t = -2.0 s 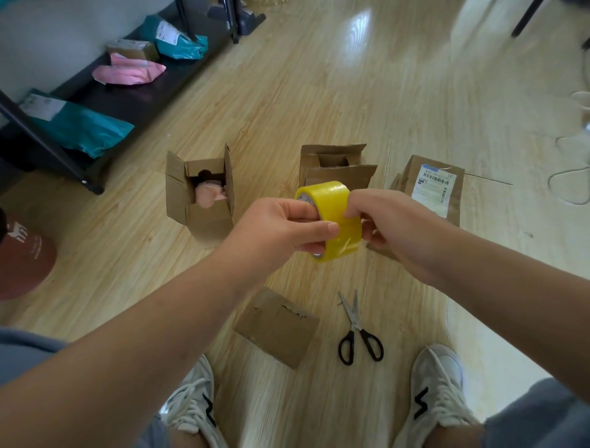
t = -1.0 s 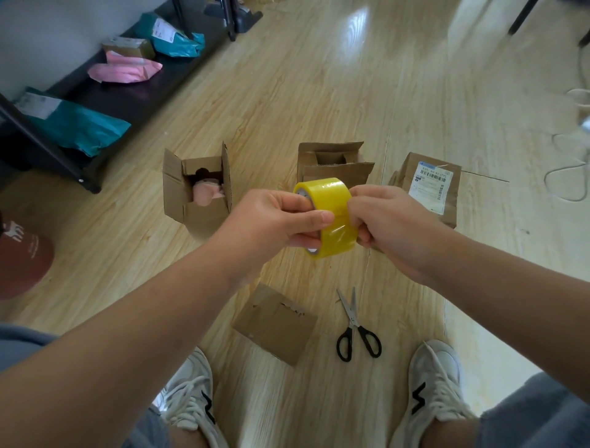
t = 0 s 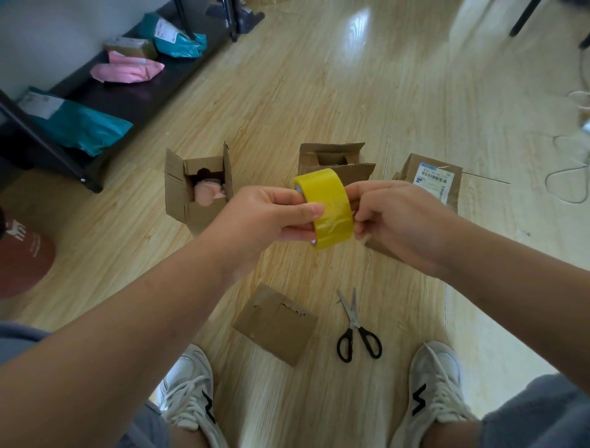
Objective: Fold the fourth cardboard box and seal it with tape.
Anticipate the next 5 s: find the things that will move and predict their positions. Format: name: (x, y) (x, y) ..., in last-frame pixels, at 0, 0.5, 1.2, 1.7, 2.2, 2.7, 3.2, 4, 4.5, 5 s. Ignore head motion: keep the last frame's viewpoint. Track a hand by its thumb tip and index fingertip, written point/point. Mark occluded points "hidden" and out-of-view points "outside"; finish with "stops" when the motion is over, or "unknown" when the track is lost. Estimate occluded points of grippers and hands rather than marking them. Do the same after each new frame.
yellow tape roll: (325, 208) (322, 226) (322, 228) (334, 240) (333, 236) (332, 242) (344, 251) (355, 266) (338, 277) (342, 306)
left hand: (320, 211)/(324, 212) (309, 210)/(299, 193) (305, 211)/(301, 218) (299, 198)/(301, 206) (322, 226)/(318, 210) (305, 212)/(309, 217) (308, 213)/(310, 218) (273, 203)/(276, 205) (254, 216)/(257, 218) (240, 238)/(241, 241)
right hand: (363, 225)/(327, 215) (332, 231)/(325, 235) (325, 236)/(328, 244) (337, 232)/(332, 237) (329, 224)/(324, 229) (324, 224)/(329, 243) (328, 228)/(345, 251) (333, 238)/(343, 260) (324, 255)/(330, 273) (327, 286)/(341, 299)

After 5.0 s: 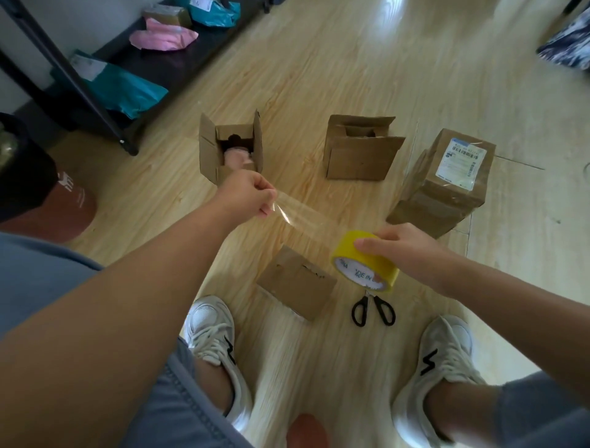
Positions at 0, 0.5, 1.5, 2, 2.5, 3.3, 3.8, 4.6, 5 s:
yellow tape roll: (365, 260) (372, 284) (346, 295) (346, 296) (345, 295) (345, 295) (344, 296) stops
left hand: (272, 194)/(273, 197) (266, 219)/(266, 224) (273, 243)/(274, 247) (274, 249)/(272, 249) (271, 252)/(270, 256) (273, 256)/(267, 263) (285, 245)/(283, 244) (270, 243)/(271, 252) (312, 267)/(316, 252)
right hand: (353, 240)/(364, 256) (351, 257)/(373, 281) (335, 277)/(354, 299) (336, 278)/(354, 300) (336, 277)/(352, 298) (336, 277)/(351, 298) (335, 276)/(351, 298) (335, 277)/(349, 296) (334, 277)/(348, 294)

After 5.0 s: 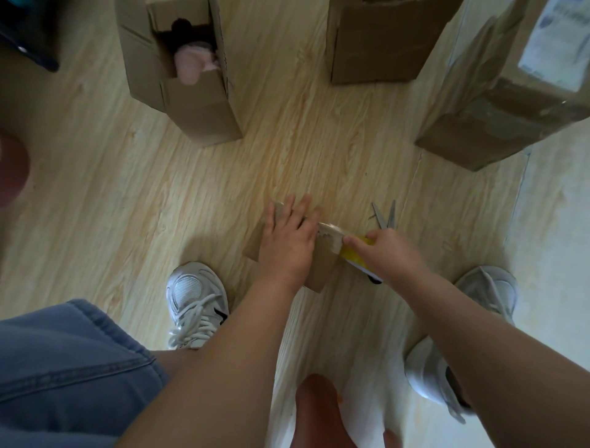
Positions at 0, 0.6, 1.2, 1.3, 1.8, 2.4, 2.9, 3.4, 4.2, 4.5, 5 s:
yellow tape roll: (360, 258) (364, 259) (377, 264) (377, 269) (358, 247) (359, 223) (353, 208) (361, 231) stops
small closed cardboard box: (293, 248) (292, 246) (294, 246) (293, 247) (274, 249) (278, 252) (273, 257) (274, 259) (276, 256) (276, 255) (271, 258)
black-handled scissors: (385, 231) (385, 231) (385, 231) (385, 231) (385, 231) (385, 231) (385, 231) (385, 231) (402, 251) (407, 244) (369, 284)
left hand: (316, 223)/(320, 200) (328, 229)/(329, 204) (332, 231)/(328, 205) (333, 258)/(335, 218) (311, 238)/(309, 213) (309, 227)/(290, 214) (305, 231)/(302, 214) (308, 231)/(300, 211) (307, 229)/(301, 209) (307, 225)/(297, 202) (299, 239)/(286, 210)
right hand: (345, 233)/(364, 252) (343, 233)/(363, 257) (344, 234)/(363, 253) (347, 240)/(367, 259) (337, 230)/(353, 244) (333, 213)/(353, 222) (332, 206)/(348, 210) (395, 212)/(406, 212) (389, 259)/(400, 270) (380, 244)/(381, 250) (342, 272)/(351, 273)

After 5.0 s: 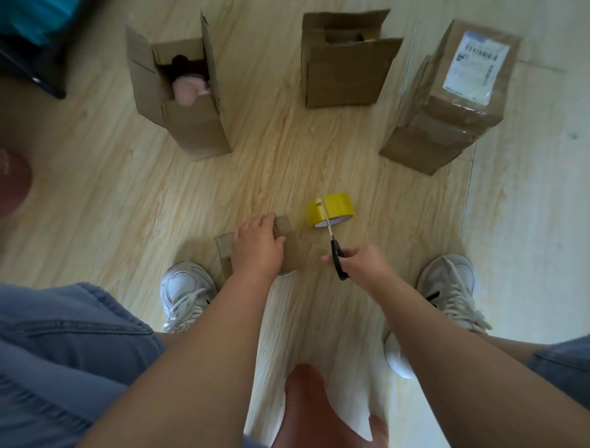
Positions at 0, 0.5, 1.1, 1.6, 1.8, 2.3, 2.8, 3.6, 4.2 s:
small closed cardboard box: (257, 251) (258, 251) (258, 253) (258, 253) (258, 253) (258, 252) (264, 255) (273, 252) (290, 251)
black-handled scissors: (334, 242) (343, 239) (325, 281) (303, 243) (304, 241) (309, 243) (322, 245) (364, 229) (354, 202)
left hand: (281, 232)/(269, 208) (282, 234)/(271, 209) (272, 234)/(268, 207) (271, 234)/(269, 207) (271, 235)/(269, 209) (270, 236)/(269, 208) (278, 238)/(276, 212) (287, 233)/(281, 207) (310, 200)/(306, 168)
right hand: (320, 256)/(328, 260) (331, 256)/(344, 263) (312, 269)/(323, 300) (291, 242)/(302, 267) (295, 247)/(312, 269) (298, 239)/(308, 268) (306, 241)/(320, 266) (343, 240)/(378, 234) (340, 211)/(349, 226)

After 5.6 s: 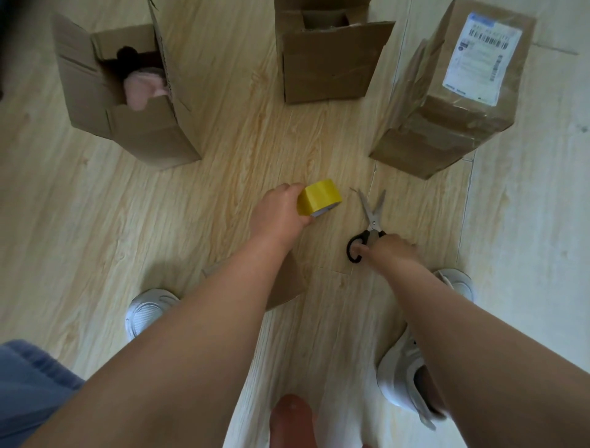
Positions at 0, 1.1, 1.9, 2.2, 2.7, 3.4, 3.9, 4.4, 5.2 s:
yellow tape roll: (318, 199) (321, 199) (326, 188) (319, 191) stops
small closed cardboard box: (272, 279) (272, 279) (272, 279) (272, 279) (265, 284) (268, 277) (276, 270) (284, 264) (294, 263)
black-handled scissors: (373, 227) (360, 246) stops
left hand: (313, 217)/(304, 193) (308, 214)/(309, 178) (311, 203)/(298, 164) (250, 216)/(251, 209) (254, 257)/(253, 244) (200, 247)/(224, 257) (234, 254)/(235, 242) (257, 274)/(258, 244) (262, 269)/(259, 249)
right hand: (360, 240)/(378, 247) (354, 197)/(352, 199) (359, 197)/(350, 195) (359, 212)/(355, 204) (289, 247)/(286, 227) (311, 248)/(309, 275) (320, 253)/(317, 271) (300, 253)/(294, 241) (321, 213)/(311, 215)

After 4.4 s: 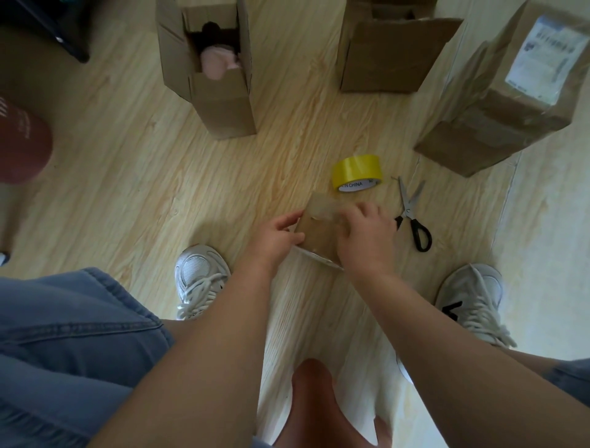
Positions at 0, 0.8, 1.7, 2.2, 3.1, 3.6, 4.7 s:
small closed cardboard box: (328, 233) (337, 233) (340, 234) (361, 233) (363, 218) (350, 204) (361, 186)
left hand: (301, 240)/(304, 213) (305, 236)/(303, 218) (304, 232)/(299, 221) (328, 209)/(322, 214) (341, 217)/(329, 199) (360, 218)/(291, 149) (348, 215)/(299, 145)
right hand: (345, 224)/(340, 213) (368, 190)/(358, 192) (380, 221)/(388, 217) (391, 223)/(392, 227) (379, 208)/(408, 178) (396, 171)/(402, 177) (388, 172)/(388, 182)

